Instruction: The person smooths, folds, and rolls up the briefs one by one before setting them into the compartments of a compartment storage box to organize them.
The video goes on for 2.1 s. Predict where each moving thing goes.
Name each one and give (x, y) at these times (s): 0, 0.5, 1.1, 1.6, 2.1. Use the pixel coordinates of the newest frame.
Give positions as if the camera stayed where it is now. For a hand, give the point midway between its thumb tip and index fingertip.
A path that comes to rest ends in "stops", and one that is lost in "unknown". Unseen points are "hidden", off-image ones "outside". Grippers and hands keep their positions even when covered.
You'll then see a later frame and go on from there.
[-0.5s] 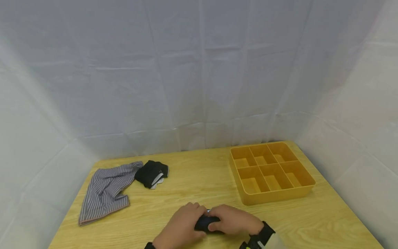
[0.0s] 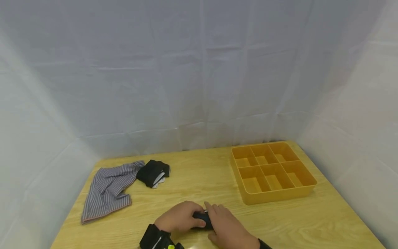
navy blue briefs: (203, 219) (209, 216) (204, 212) (210, 177) hidden
left hand: (201, 219) (203, 211) (202, 211) (206, 172) unknown
right hand: (201, 220) (203, 214) (205, 211) (213, 179) unknown

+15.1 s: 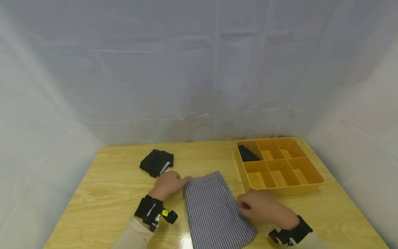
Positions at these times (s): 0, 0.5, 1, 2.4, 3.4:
gray striped briefs: (215, 211) (200, 208) (205, 212) (191, 206) (192, 206)
left hand: (181, 180) (180, 179) (177, 231) (161, 179) (165, 183)
right hand: (234, 211) (204, 235) (208, 182) unknown

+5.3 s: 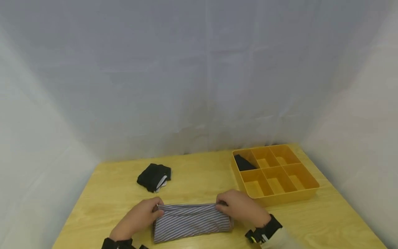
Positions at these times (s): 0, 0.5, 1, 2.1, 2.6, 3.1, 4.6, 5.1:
gray striped briefs: (192, 221) (192, 220) (190, 220) (197, 208) (196, 208) (197, 204) (200, 203) (199, 209)
left hand: (161, 209) (170, 202) (169, 206) (180, 229) (187, 243) (187, 225) (193, 221) (195, 231)
right hand: (211, 207) (209, 206) (208, 231) (193, 240) (193, 234) (193, 226) (193, 224) (197, 228)

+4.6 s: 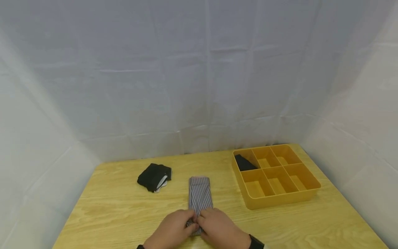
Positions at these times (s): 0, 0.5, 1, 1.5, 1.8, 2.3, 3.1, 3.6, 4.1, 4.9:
gray striped briefs: (200, 203) (199, 209) (198, 207) (200, 215) (197, 217) (198, 217) (197, 222) (199, 222) (195, 218) (196, 211)
left hand: (194, 222) (195, 231) (193, 222) (193, 235) (193, 229) (193, 225) (194, 224) (194, 223) (192, 215) (193, 208)
right hand: (193, 224) (197, 228) (196, 226) (197, 234) (195, 228) (194, 228) (196, 230) (194, 222) (194, 220) (194, 208)

